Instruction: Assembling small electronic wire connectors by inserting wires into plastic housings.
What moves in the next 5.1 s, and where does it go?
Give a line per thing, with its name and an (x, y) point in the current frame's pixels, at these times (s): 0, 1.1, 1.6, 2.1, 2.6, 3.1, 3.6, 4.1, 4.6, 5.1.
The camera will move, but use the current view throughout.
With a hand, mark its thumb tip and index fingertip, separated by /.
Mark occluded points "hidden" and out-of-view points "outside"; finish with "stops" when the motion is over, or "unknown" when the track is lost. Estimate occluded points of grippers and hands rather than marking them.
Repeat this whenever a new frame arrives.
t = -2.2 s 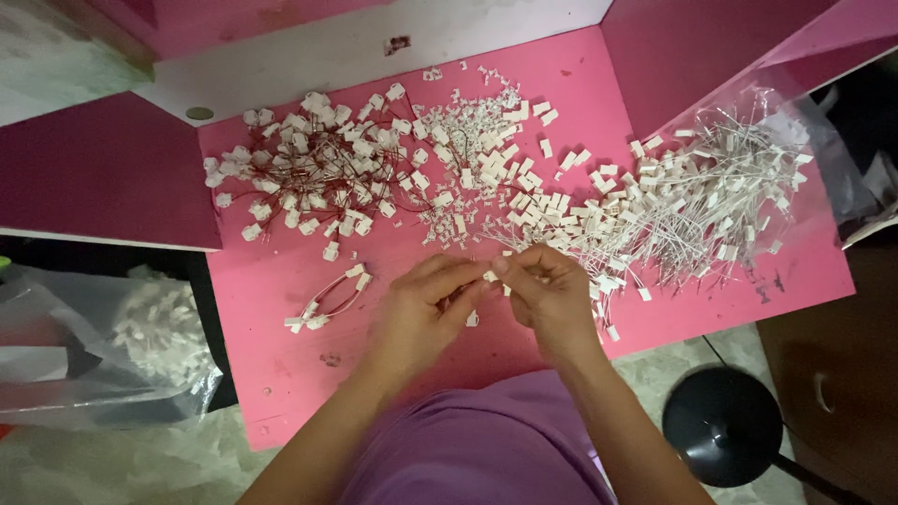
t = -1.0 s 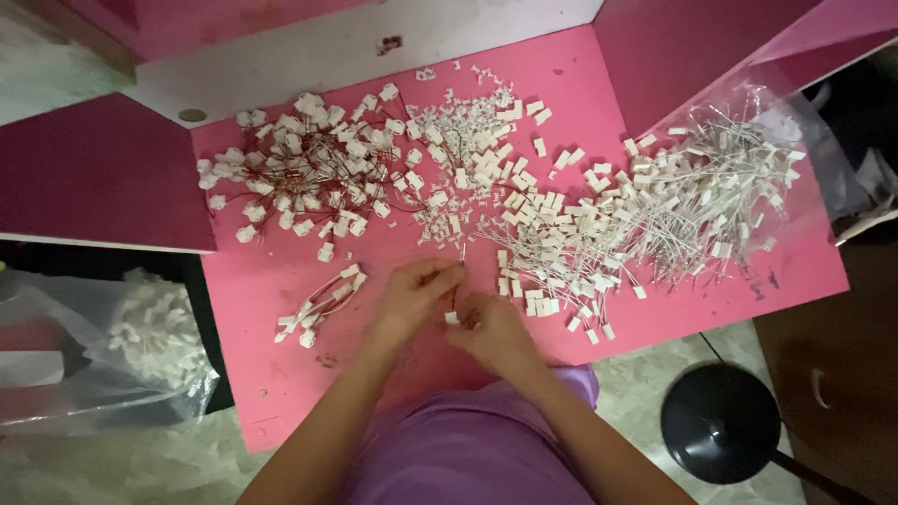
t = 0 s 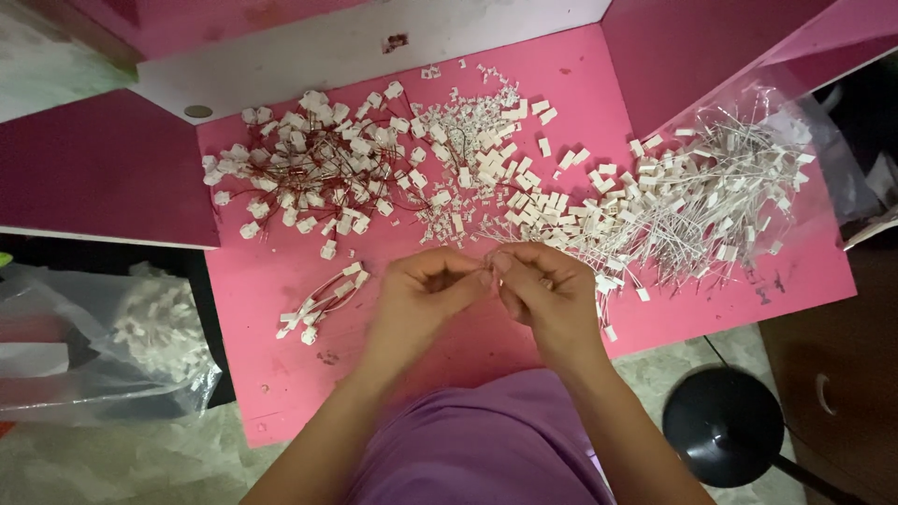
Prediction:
white connector with red wires: (483, 281) (474, 294) (481, 292) (479, 286) (475, 280) (479, 280) (441, 298) (457, 316) (465, 301) (474, 282)
small white plastic housing: (495, 275) (503, 274) (499, 280) (491, 280) (484, 280) (488, 279) (487, 290) (488, 300) (486, 288) (491, 286)
left hand: (479, 276)/(485, 272) (468, 302)/(465, 306) (472, 303)/(472, 306) (475, 296)/(468, 300) (473, 290)/(467, 292) (471, 287)/(461, 290) (453, 272)/(456, 269) (439, 242)/(434, 236) (477, 275)/(477, 267) (477, 289)/(480, 270)
right hand: (506, 261)/(492, 256) (507, 290)/(490, 261) (513, 266)/(498, 261) (498, 275)/(494, 264) (489, 276)/(478, 262) (499, 271)/(486, 261) (499, 282)/(488, 278) (495, 288)/(489, 290) (492, 277)/(485, 285) (498, 277)/(490, 272)

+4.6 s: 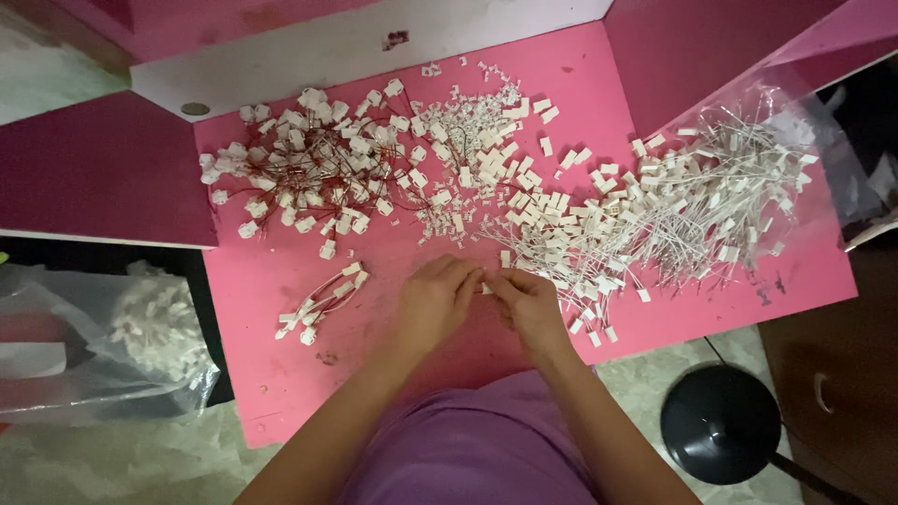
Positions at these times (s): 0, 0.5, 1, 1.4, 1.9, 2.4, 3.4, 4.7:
white connector with red wires: (461, 302) (469, 283) (465, 292) (471, 294) (481, 303) (496, 291) (488, 347) (524, 301)
small white plastic housing: (485, 288) (490, 285) (487, 284) (490, 287) (512, 304) (538, 293) (509, 293) (532, 262)
white connector with white wires: hidden hidden hidden hidden hidden (555, 235) (502, 262) (451, 360)
left hand: (476, 275)/(476, 267) (475, 290)/(478, 270) (482, 294)/(474, 282) (484, 297)/(483, 282) (545, 247)/(527, 252) (553, 236)/(550, 232) (504, 297)/(519, 264) (496, 286)/(510, 307)
right hand: (492, 276)/(485, 284) (497, 277)/(489, 272) (502, 271)/(502, 271) (504, 273)/(503, 273) (522, 298)/(511, 297) (559, 273)/(539, 283) (527, 269)/(513, 291) (537, 259)/(527, 252)

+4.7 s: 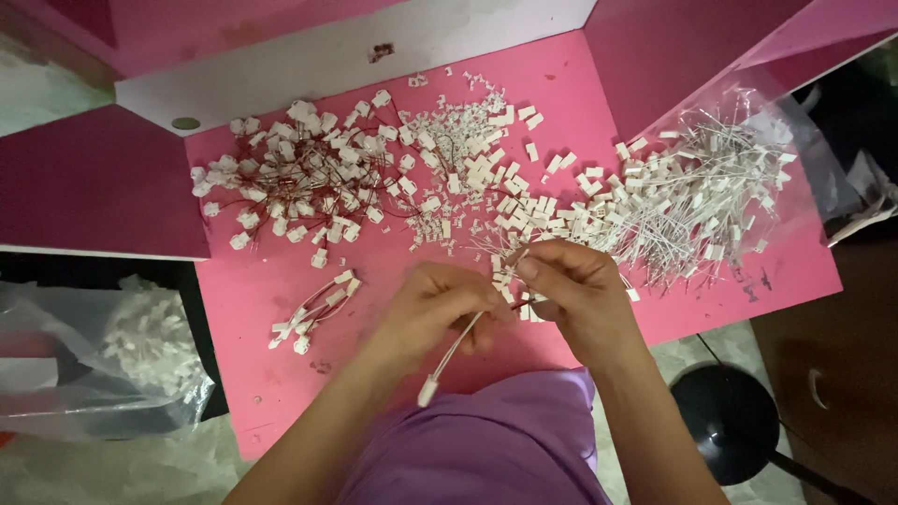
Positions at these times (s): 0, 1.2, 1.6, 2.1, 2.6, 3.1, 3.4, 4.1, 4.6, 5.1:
white connector with red wires: (514, 304) hidden hidden hidden hidden hidden hidden hidden hidden (453, 303)
small white plastic housing: (521, 267) (511, 283) (507, 278) (498, 285) (501, 285) (493, 286) (488, 287) (488, 283) (483, 295) (496, 294)
white connector with white wires: (443, 365) (416, 372) (420, 372) (429, 373) (413, 371) hidden hidden hidden hidden (435, 320)
left hand: (486, 291)/(501, 311) (486, 297)/(473, 311) (484, 296)/(469, 311) (483, 291)/(477, 305) (489, 291)/(485, 306) (483, 285)/(473, 292) (477, 295)/(475, 298) (476, 287)/(474, 285) (466, 289)/(462, 298) (445, 250)/(439, 248)
right hand: (526, 264)/(516, 257) (527, 266)/(514, 269) (517, 255)/(500, 259) (503, 260)/(493, 259) (507, 258)/(496, 255) (488, 262)/(484, 258) (495, 262)/(480, 266) (494, 259)/(480, 264) (495, 270)/(485, 293) (505, 273)/(495, 291)

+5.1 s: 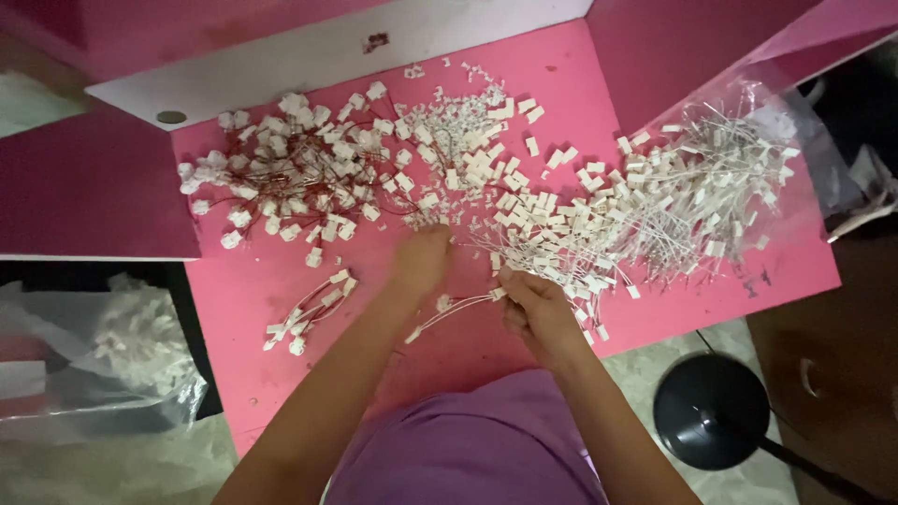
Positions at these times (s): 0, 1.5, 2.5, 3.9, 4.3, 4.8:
white connector with red wires: (455, 302) (456, 312) (476, 251) hidden hidden hidden
small white plastic housing: (498, 293) (518, 268) (530, 258) (498, 282) (510, 267) (506, 270)
white connector with white wires: (436, 318) (469, 181) (404, 331) (481, 292) hidden hidden
tiny white locking clip: hidden (508, 260) (464, 256) (492, 267) (499, 267) hidden
left hand: (447, 248)/(441, 245) (495, 253)/(498, 248) (453, 250)/(471, 245) (480, 272)/(496, 250) (490, 283)/(492, 259) (490, 281)/(494, 258)
right hand: (508, 272)/(498, 290) (525, 254)/(507, 257) (558, 238)/(549, 247) (514, 262)/(506, 263) (531, 249)/(528, 256) (523, 251)/(529, 264)

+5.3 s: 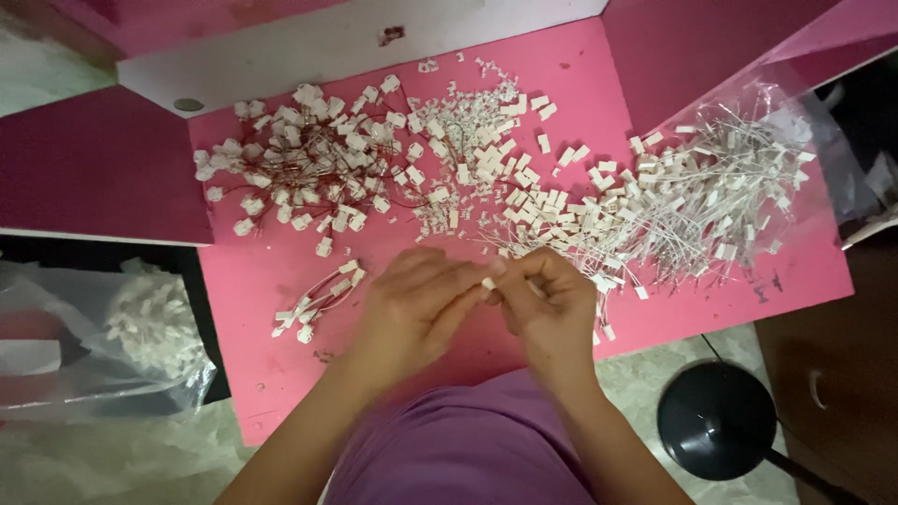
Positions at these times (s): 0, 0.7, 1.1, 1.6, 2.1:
white connector with red wires: hidden hidden hidden (464, 240) (502, 271)
left hand: (484, 292)/(491, 267) (382, 175)/(372, 174) (389, 134)/(382, 136) (437, 171)/(440, 184) (455, 202)/(460, 210)
right hand: (503, 263)/(505, 284) (496, 275)/(491, 291) (493, 276)/(491, 291) (497, 216)/(499, 183) (494, 278)/(498, 286)

